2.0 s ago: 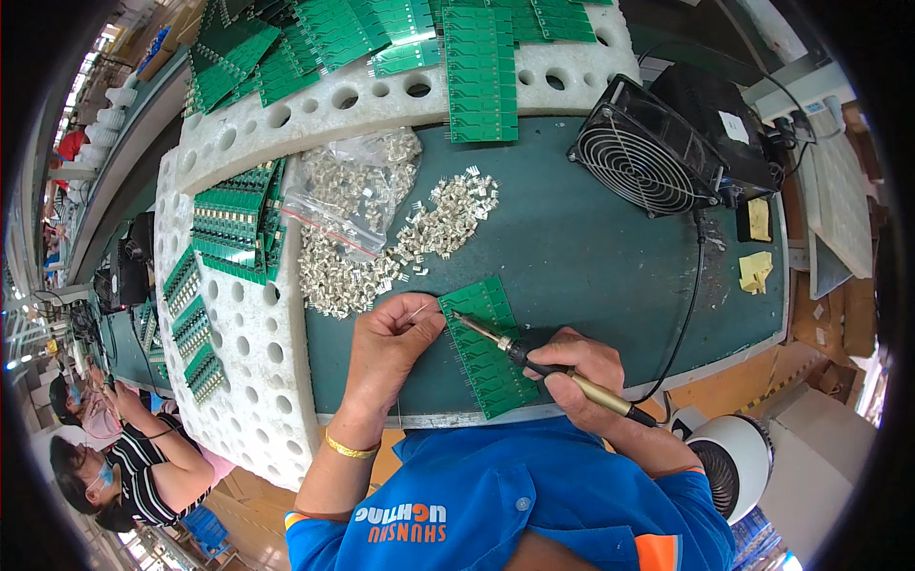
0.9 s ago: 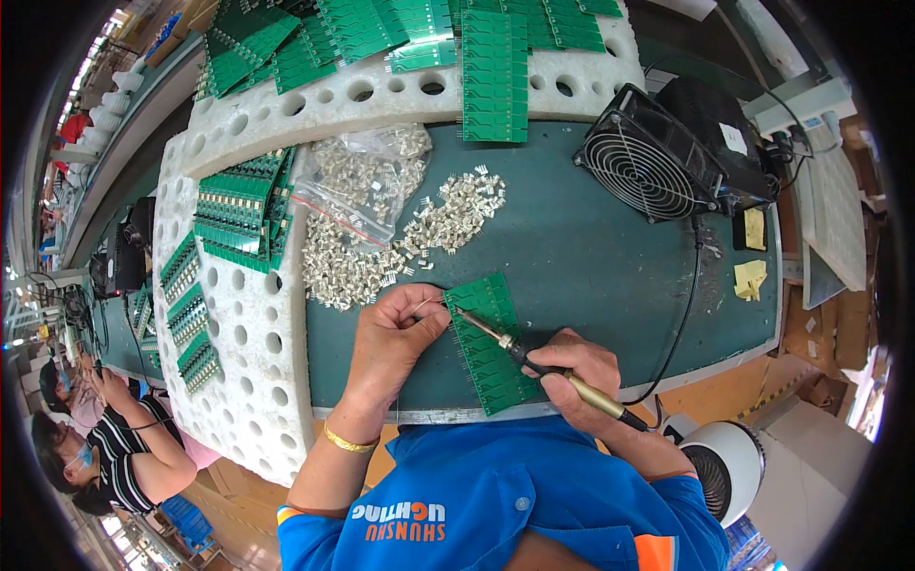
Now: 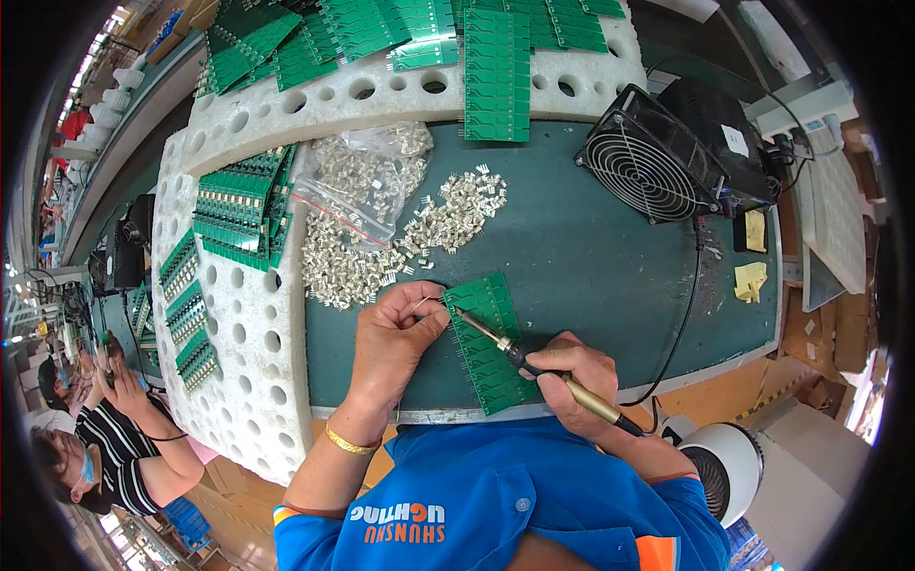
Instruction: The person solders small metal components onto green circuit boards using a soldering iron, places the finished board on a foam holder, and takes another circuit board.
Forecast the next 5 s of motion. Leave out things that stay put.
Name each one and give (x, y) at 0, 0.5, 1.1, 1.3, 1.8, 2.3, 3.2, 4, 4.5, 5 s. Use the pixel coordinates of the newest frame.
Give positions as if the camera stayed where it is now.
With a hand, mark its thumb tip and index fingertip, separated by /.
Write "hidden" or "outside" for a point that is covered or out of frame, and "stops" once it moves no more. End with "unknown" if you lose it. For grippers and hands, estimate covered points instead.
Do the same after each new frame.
soldering iron: (543, 370) (543, 369) (543, 374) (534, 380) (535, 381) (550, 350) (576, 333) (566, 335) (572, 353) (570, 355)
green circuit board panel: (490, 344) (490, 344) (489, 345) (487, 344) (488, 345) (500, 344) (525, 347) (512, 343) (497, 340) (486, 372)
thin solder wire: (422, 303) (423, 303) (424, 304) (424, 303) (425, 304) (433, 319) (497, 319) (467, 309) (444, 315) (427, 330)
left hand: (449, 315)/(442, 292) (447, 315)/(441, 289) (446, 317)/(440, 290) (446, 317)/(440, 290) (446, 317)/(440, 290) (452, 310)/(460, 316) (517, 319)/(516, 303) (490, 313)/(493, 305) (468, 316)/(469, 308) (438, 334)/(450, 322)
right hand: (535, 378)/(533, 358) (537, 381)/(534, 358) (532, 384)/(533, 362) (523, 394)/(527, 371) (523, 391)/(528, 371) (539, 403)/(540, 347) (562, 377)/(568, 323) (550, 379)/(559, 326) (567, 403)/(567, 349) (558, 429)/(566, 357)

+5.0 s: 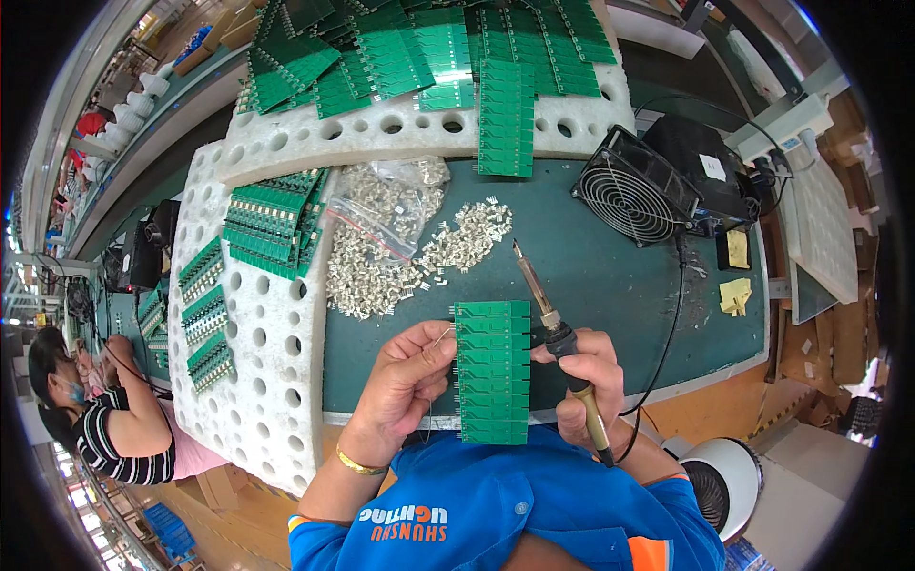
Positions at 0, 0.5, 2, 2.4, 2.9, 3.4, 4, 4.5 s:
soldering iron: (566, 353) (553, 361) (547, 382) (550, 374) stops
thin solder wire: (440, 337) (440, 343) (455, 322) (459, 318) (463, 318) stops
left hand: (451, 340)/(461, 332) (451, 345)/(462, 338) (454, 325)/(450, 324) (458, 322)/(457, 317) (460, 322)/(458, 316) (464, 319)/(464, 313) stops
right hand: (558, 419)/(563, 356) (538, 421)/(546, 359) (534, 401)/(543, 378) (538, 388)/(546, 364) (537, 386)/(544, 361) (536, 389)/(543, 362) stops

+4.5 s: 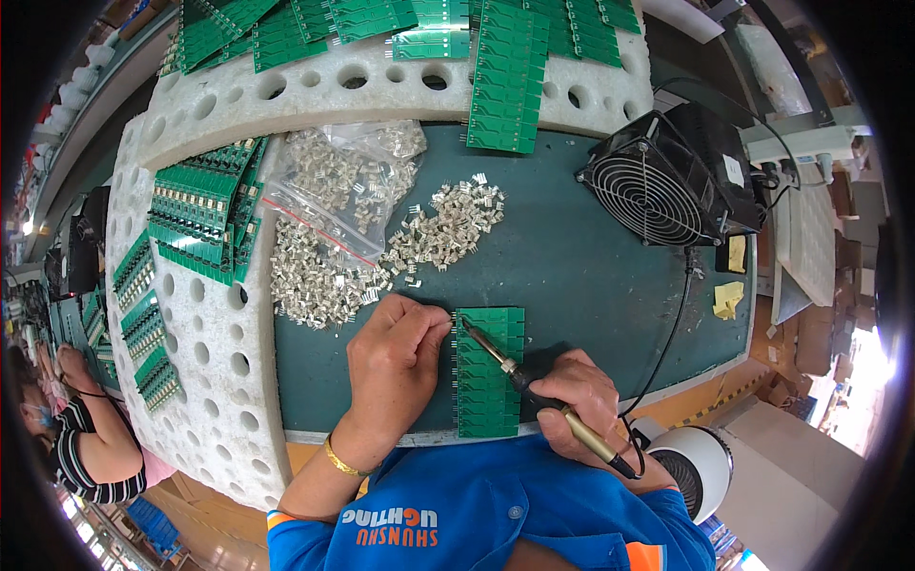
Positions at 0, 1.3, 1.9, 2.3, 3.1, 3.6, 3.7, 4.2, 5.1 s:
soldering iron: (542, 395) (552, 375) (565, 354) (572, 301) (582, 362) (573, 350) (570, 349) (572, 347) (589, 351)
thin solder wire: (445, 320) (438, 321) (437, 322) (437, 320) (421, 351) (432, 335) (433, 335) (435, 336) (424, 345)
left hand: (438, 324)/(443, 317) (431, 325)/(430, 321) (433, 325)/(431, 323) (435, 323)/(430, 322) (418, 351)/(411, 358) (434, 339)/(426, 341) (435, 337)/(428, 338) (438, 337)/(434, 337) (416, 349)/(408, 351)
right hand: (530, 419)/(539, 386) (547, 383)/(553, 363) (553, 356)/(553, 343) (558, 307)/(547, 299) (573, 376)/(577, 354) (567, 357)/(564, 343) (561, 356)/(561, 343) (560, 352)/(560, 339) (580, 360)/(579, 345)

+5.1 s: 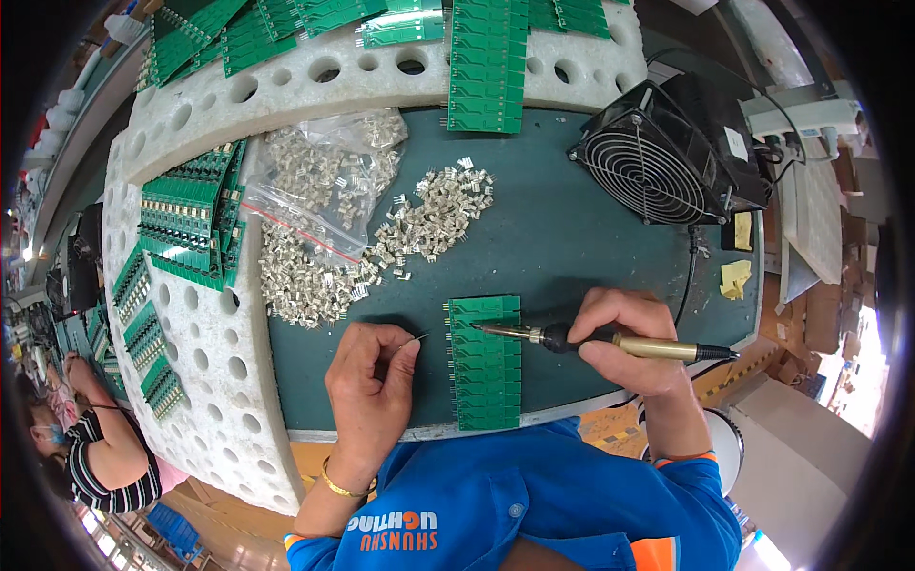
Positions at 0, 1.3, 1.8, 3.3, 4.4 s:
soldering iron: (589, 340) (571, 384) (791, 281) (524, 429) (541, 433)
green circuit board panel: (486, 363) (493, 365) (484, 365) (441, 373) (448, 381)
thin solder wire: (419, 338) hidden hidden (390, 382) (398, 390)
left hand: (412, 342)/(403, 345) (459, 373)/(452, 353) (448, 363)/(449, 347) (421, 384)/(412, 326) (427, 389)/(414, 330)
right hand: (579, 350)/(579, 334) (560, 431)/(555, 386) (793, 269)/(801, 250) (510, 450)/(508, 423) (534, 458)/(531, 425)

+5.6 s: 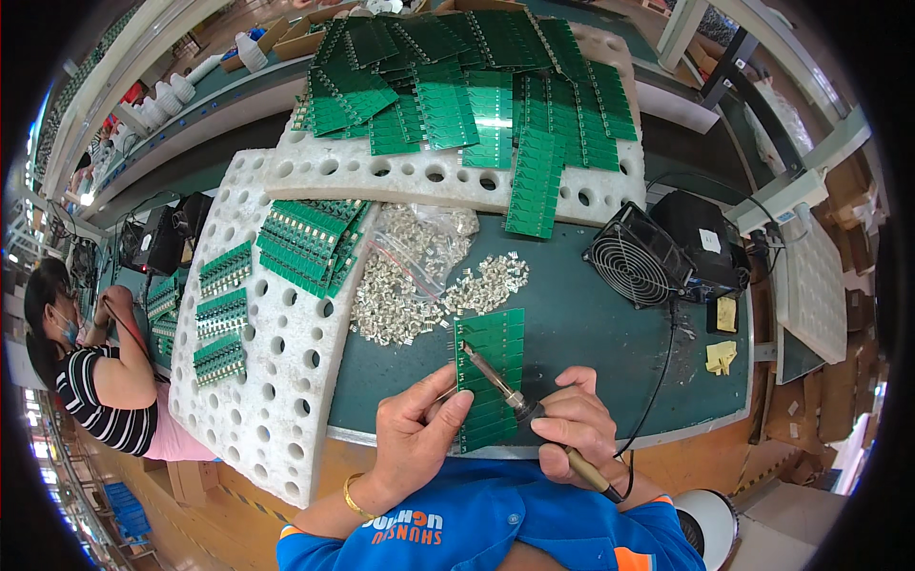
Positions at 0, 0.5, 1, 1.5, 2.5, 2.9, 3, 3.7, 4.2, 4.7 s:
soldering iron: (542, 425) (567, 421) (555, 416) (552, 404) (556, 301) (575, 291) (579, 287) (579, 286) (578, 290) (575, 295)
green circuit board panel: (489, 380) (480, 376) (479, 373) (480, 376) (487, 372) (496, 356) (499, 351) (495, 345) stops
thin solder wire: (445, 395) (433, 389) (428, 378) (428, 377) (438, 373) (432, 366) (430, 368) (414, 376) stops
left hand: (466, 397)/(463, 360) (454, 389)/(455, 351) (444, 374)/(456, 348) (446, 369)/(464, 347) (460, 359)/(477, 339) (450, 357)/(468, 344) (448, 359)/(467, 348) (428, 367)/(447, 362) stops
right hand: (531, 450)/(537, 423) (554, 440)/(560, 417) (549, 440)/(550, 407) (550, 441)/(545, 397) (517, 315)/(540, 288) (536, 297)/(557, 274) (542, 293)/(561, 269) (546, 293)/(564, 269) (547, 293)/(566, 271) (546, 298)/(562, 278)

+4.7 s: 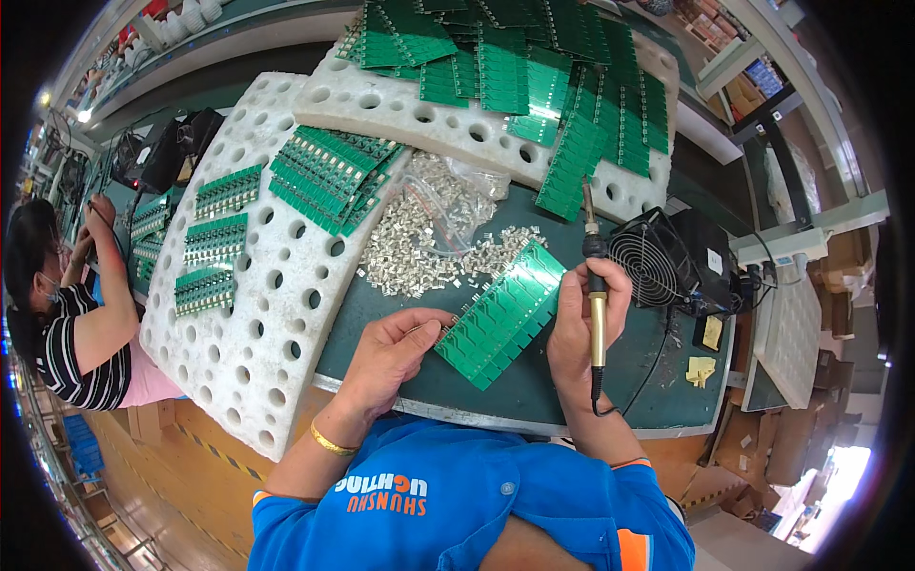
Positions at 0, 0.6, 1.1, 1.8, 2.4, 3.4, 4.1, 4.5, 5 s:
soldering iron: (596, 280) (589, 282) (626, 316) (624, 332) (636, 345) (604, 343) (546, 349) (544, 347) (557, 348)
green circuit board panel: (503, 314) (509, 322) (597, 145) (622, 109) stops
green circuit board panel: (570, 168) (570, 168) (570, 168) (567, 171) (571, 173) (212, 287) (221, 286) stops
thin solder wire: (420, 330) (433, 347) (484, 303) (458, 302) (471, 302) (256, 379) hidden hidden hidden
left hand: (439, 322)/(453, 321) (459, 349)/(461, 333) (578, 166)/(563, 164) (553, 186)/(532, 158) (559, 162)/(544, 165) (209, 265)/(215, 267) (179, 296)/(181, 306) (192, 296)/(185, 307) (183, 299)/(180, 305)
right hand: (566, 277)/(588, 261) (565, 282)/(585, 270) (599, 313)/(622, 305) (593, 332)/(620, 328) (603, 342)/(632, 343) (583, 360)/(602, 346) (531, 364)/(540, 345) (530, 361)/(538, 344) (540, 365)/(550, 345)

